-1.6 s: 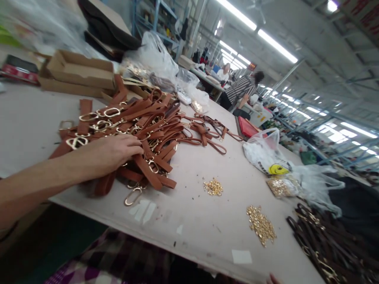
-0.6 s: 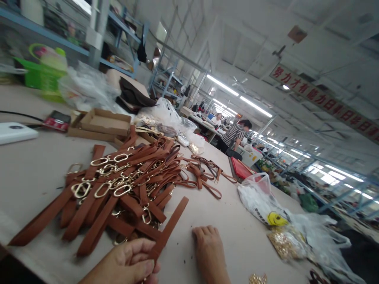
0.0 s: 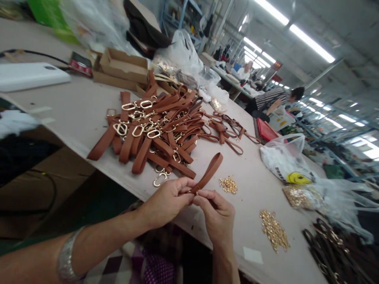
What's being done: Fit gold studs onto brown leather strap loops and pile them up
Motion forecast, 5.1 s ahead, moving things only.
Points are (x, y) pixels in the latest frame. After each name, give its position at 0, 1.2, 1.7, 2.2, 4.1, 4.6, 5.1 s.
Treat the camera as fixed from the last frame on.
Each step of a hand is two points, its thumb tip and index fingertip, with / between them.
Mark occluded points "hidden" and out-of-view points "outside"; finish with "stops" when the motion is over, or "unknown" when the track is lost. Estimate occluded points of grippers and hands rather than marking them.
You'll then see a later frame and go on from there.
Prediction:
brown leather strap loop with gold clasp: (207, 175) (222, 200) (206, 181) hidden (234, 224) hidden hidden
small gold stud: (195, 194) (205, 214) (197, 192) hidden hidden hidden hidden
left hand: (199, 198)/(203, 192) (204, 219)/(211, 209) (200, 199)/(200, 192) unknown
right hand: (196, 199)/(196, 196) (207, 215)/(216, 212) (264, 227)/(262, 220) (265, 224)/(260, 219) unknown

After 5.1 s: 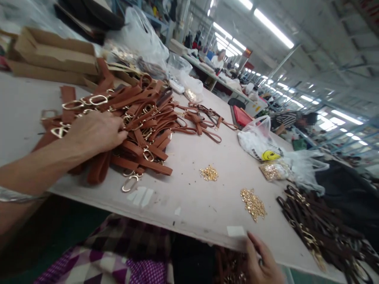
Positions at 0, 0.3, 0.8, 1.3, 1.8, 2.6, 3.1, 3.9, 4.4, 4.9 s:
brown leather strap loop with gold clasp: (133, 123) (133, 120) (172, 172) (185, 195) (188, 193) (202, 209) (208, 231) (199, 192) (196, 190) (199, 186)
left hand: (129, 130)/(119, 134) (126, 124)/(118, 126) (158, 182)/(162, 170) (171, 210)/(180, 193) (168, 219)/(180, 206) (169, 223)/(178, 213) (184, 232)/(182, 241) (185, 207)/(182, 208) (183, 207)/(182, 201) (186, 202)/(184, 199)

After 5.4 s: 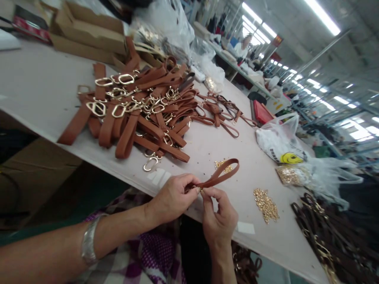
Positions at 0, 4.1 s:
left hand: (198, 189)/(201, 191) (129, 122)/(137, 126)
right hand: (207, 195)/(203, 193) (212, 184)/(213, 182)

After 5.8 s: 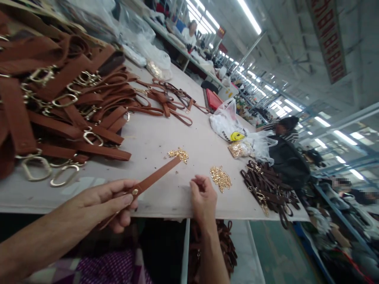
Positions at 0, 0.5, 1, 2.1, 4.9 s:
brown leather strap loop with gold clasp: (151, 179) (147, 171) (144, 167) hidden hidden
left hand: (139, 199)/(143, 190) (134, 185)/(138, 198) (129, 190)/(134, 177) unknown
right hand: (193, 182)/(194, 177) (212, 173)/(207, 172) (221, 172)/(217, 166) (203, 171)/(200, 169) unknown

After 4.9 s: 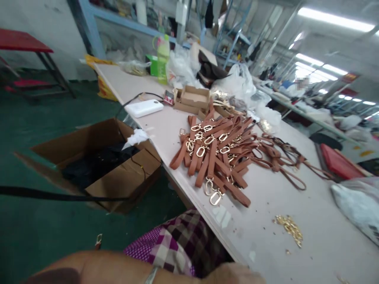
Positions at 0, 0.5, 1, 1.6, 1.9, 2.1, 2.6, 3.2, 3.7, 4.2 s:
brown leather strap loop with gold clasp: (212, 162) (212, 162) (212, 162) (212, 164) (212, 160) (225, 164) (271, 221) (286, 250) (265, 228) (284, 247)

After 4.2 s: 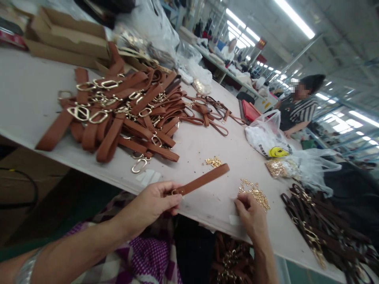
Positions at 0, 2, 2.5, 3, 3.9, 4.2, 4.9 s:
brown leather strap loop with gold clasp: (200, 181) (223, 192) hidden hidden hidden hidden hidden
brown leather strap loop with gold clasp: (160, 151) (160, 151) (160, 151) (164, 152) (176, 152) (176, 159) (179, 171)
small gold stud: hidden hidden hidden hidden (203, 174) (186, 186) (164, 194)
left hand: (186, 198)/(187, 192) (187, 221)/(183, 224) (150, 152)/(153, 150) (154, 147)/(156, 152) (179, 157)/(183, 152) (181, 160)/(182, 162) (187, 172)/(187, 177)

